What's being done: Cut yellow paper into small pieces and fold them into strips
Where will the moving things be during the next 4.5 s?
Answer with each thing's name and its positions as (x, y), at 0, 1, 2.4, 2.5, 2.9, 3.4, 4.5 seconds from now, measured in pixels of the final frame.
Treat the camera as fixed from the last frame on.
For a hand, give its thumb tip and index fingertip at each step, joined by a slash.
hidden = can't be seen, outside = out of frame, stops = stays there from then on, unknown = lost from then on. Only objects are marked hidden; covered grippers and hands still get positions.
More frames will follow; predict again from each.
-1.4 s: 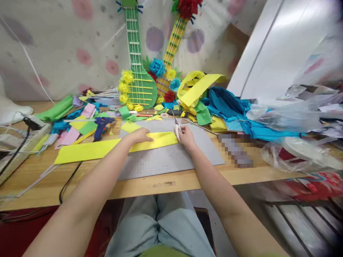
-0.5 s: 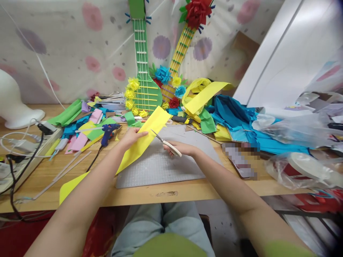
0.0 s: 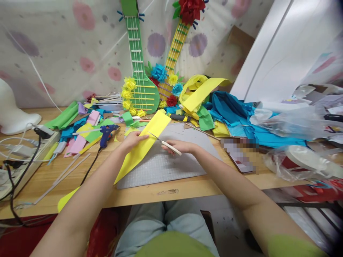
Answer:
white-handled scissors: (167, 145) (167, 143) (168, 144) (168, 144) (167, 143) (166, 143) (177, 146)
long yellow paper strip: (128, 158) (130, 162) (133, 164) (133, 164) (132, 165) (131, 167) hidden
right hand: (161, 148)/(166, 150) (162, 146)/(168, 149) (162, 148)/(170, 150) (162, 148)/(169, 149) (161, 146)/(168, 149) (161, 147)/(168, 149) (173, 149)/(178, 152)

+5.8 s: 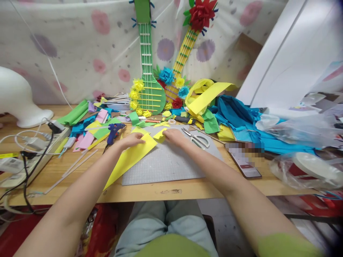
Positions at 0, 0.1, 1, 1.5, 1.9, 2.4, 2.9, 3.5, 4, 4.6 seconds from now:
long yellow paper strip: (125, 161) (125, 162) (106, 173) (106, 171) (104, 173) (143, 115) (178, 116) (169, 125) (169, 130) (168, 141)
small yellow paper rectangle: (160, 134) (161, 133) (167, 138) (142, 131) (141, 131) (160, 149) (162, 146) (162, 141) hidden hidden
left hand: (146, 144)/(147, 142) (145, 146)/(147, 143) (162, 133)/(165, 135) (136, 130)/(138, 128) (141, 129)/(141, 126) (161, 149)/(165, 145) (163, 142)/(165, 142) (166, 141)/(172, 142) (167, 147)/(171, 145) (166, 154)/(170, 151)
right hand: (166, 137)/(164, 136) (169, 132)/(166, 130) (170, 132)/(168, 132) (152, 148)/(148, 143) (154, 150)/(147, 147) (172, 131)/(171, 128) (176, 133)/(176, 129) (168, 143)/(168, 136) (171, 144)/(175, 136) (171, 152)/(174, 150)

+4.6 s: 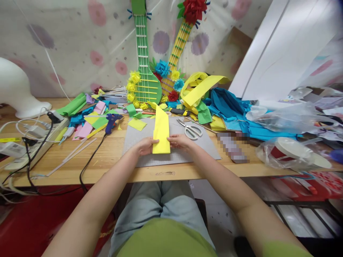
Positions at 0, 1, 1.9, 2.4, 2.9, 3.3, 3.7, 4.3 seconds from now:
white-handled scissors: (190, 129) (190, 129) (190, 129) (190, 129) (190, 129) (186, 127) (188, 126) (172, 132)
long yellow paper strip: (161, 127) (151, 132) (150, 122) (156, 112) (154, 122) stops
left hand: (160, 141)/(165, 139) (151, 146)/(155, 144) (149, 141)/(152, 138) (144, 142)/(147, 140) (147, 140)/(151, 137) (146, 136)/(151, 134) stops
right hand: (166, 139)/(168, 138) (153, 144)/(157, 142) (163, 108)/(166, 106) (161, 107)/(167, 102) (175, 122)/(177, 118) (190, 134)/(192, 128) (188, 130)/(190, 131) (171, 133)/(172, 143)

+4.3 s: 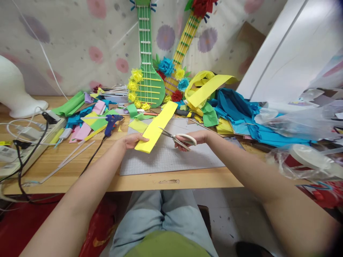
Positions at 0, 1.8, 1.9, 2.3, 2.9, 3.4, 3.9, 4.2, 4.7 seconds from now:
white-handled scissors: (178, 138) (202, 132) (202, 132) (202, 132) (202, 132) (202, 132) (202, 132) (200, 131) (198, 130)
long yellow paper strip: (158, 125) (160, 122) (159, 126) (168, 108) (218, 92) (220, 97) stops
small yellow paper rectangle: hidden hidden hidden (136, 136) (146, 135) (152, 138) (152, 131) (150, 134) (151, 133)
left hand: (150, 141)/(155, 139) (140, 137)/(141, 136) (140, 141)/(142, 139) (145, 137)/(147, 135) (151, 134)/(151, 133) (154, 136)/(152, 130) (149, 133)/(145, 128) (144, 134)/(143, 124) (159, 141)/(158, 136)
right hand: (175, 138)/(176, 148) (171, 120)/(169, 124) (167, 117)/(164, 120) (185, 104)/(186, 105) (215, 94)/(214, 95) (155, 133)/(157, 131) (163, 132)/(167, 131) (205, 134)/(205, 130) (202, 134)/(206, 131)

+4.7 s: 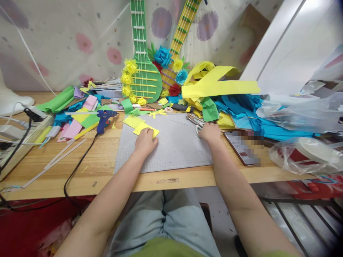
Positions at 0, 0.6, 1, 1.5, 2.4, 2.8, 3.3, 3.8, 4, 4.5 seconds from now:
white-handled scissors: (197, 125) (181, 124) (173, 131) (177, 135) (173, 136) (173, 133) (173, 132) (172, 134) (175, 134) (176, 133)
small yellow paper rectangle: (147, 130) (148, 129) (146, 128) (147, 130) (150, 126) (151, 122) (147, 120) (145, 124) stops
left hand: (157, 138)/(155, 133) (153, 137)/(151, 133) (151, 133)/(149, 133) (150, 133)/(149, 133) (156, 132)/(156, 132) (138, 120)/(138, 118) (145, 123)/(144, 118) (149, 124)/(145, 117) stops
right hand: (202, 130)/(206, 126) (177, 126)/(178, 127) (173, 123)/(167, 134) (177, 126)/(171, 141) (174, 127)/(167, 143) (176, 122)/(166, 140) (180, 124)/(167, 139) (182, 126)/(165, 141) (186, 124)/(168, 141) (186, 125)/(172, 141)

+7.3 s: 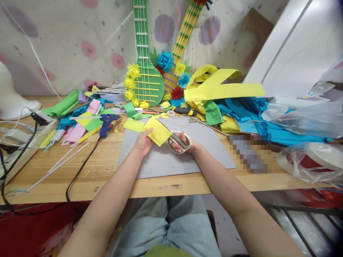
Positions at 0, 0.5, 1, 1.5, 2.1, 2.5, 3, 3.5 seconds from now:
white-handled scissors: (175, 138) (176, 135) (182, 126) (171, 133) (185, 126) (184, 127) (180, 125) (179, 140)
small yellow paper rectangle: (158, 131) (160, 133) (156, 133) (161, 152) (162, 127) (162, 128) (151, 126) (144, 128)
left hand: (154, 129)/(154, 126) (159, 132)/(159, 130) (155, 132)/(155, 128) (164, 150)/(166, 146) (165, 131)/(166, 128) (165, 132)/(165, 128) (151, 130)/(151, 126) (142, 131)/(145, 125)
right hand: (182, 132)/(170, 144) (185, 128)/(172, 141) (181, 124)/(177, 129) (166, 144)/(169, 136) (172, 128)/(179, 128) (172, 128)/(179, 128) (174, 128)/(174, 130) (184, 131)/(173, 149)

